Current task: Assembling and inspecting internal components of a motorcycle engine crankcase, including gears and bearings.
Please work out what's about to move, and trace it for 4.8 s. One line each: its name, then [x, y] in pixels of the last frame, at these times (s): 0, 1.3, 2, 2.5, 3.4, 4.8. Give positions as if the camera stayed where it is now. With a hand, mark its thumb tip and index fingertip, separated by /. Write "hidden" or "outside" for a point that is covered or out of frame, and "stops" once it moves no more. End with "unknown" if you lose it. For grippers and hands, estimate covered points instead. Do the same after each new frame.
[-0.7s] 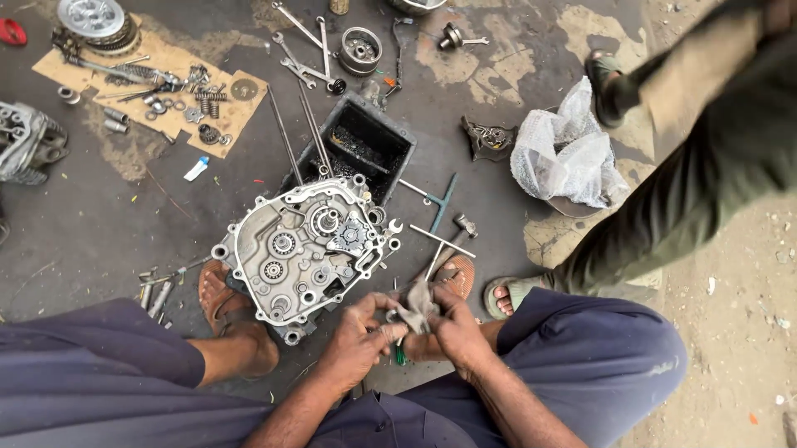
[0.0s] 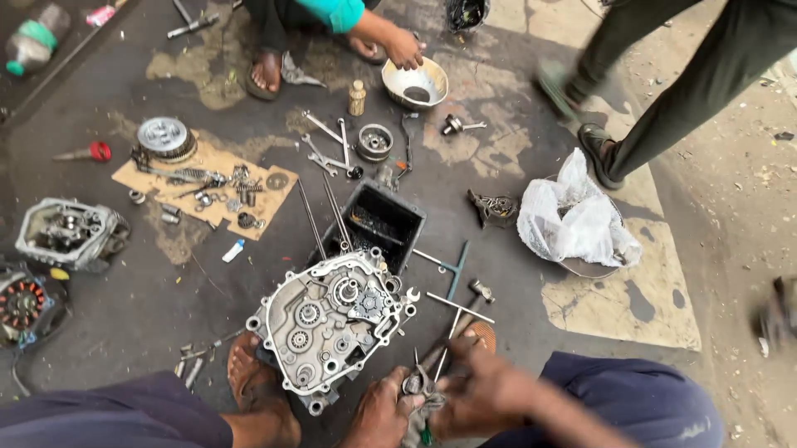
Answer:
grey cloth rag: [421, 408] [404, 399] [405, 384] [392, 381] [430, 382] hidden
shiny metal ring spacer: [413, 383] [402, 363] [405, 367] [408, 371] hidden hidden
left hand: [416, 397]/[404, 366] [413, 377]/[393, 350] [407, 373]/[389, 344] [386, 358]/[385, 344] [431, 377]/[397, 322] [235, 258]/[244, 249]
right hand: [456, 395]/[456, 352] [526, 248]/[535, 231] [423, 354]/[420, 350] [412, 369]/[406, 370] [421, 347]/[403, 347] [437, 267]/[435, 259]

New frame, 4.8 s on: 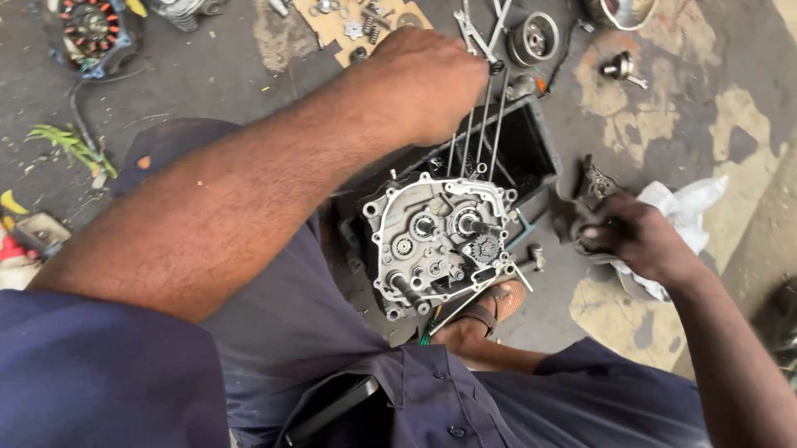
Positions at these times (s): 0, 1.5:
left hand: [434, 107]/[445, 101] [365, 93]/[357, 61]
right hand: [588, 236]/[587, 226] [583, 207]/[572, 189]

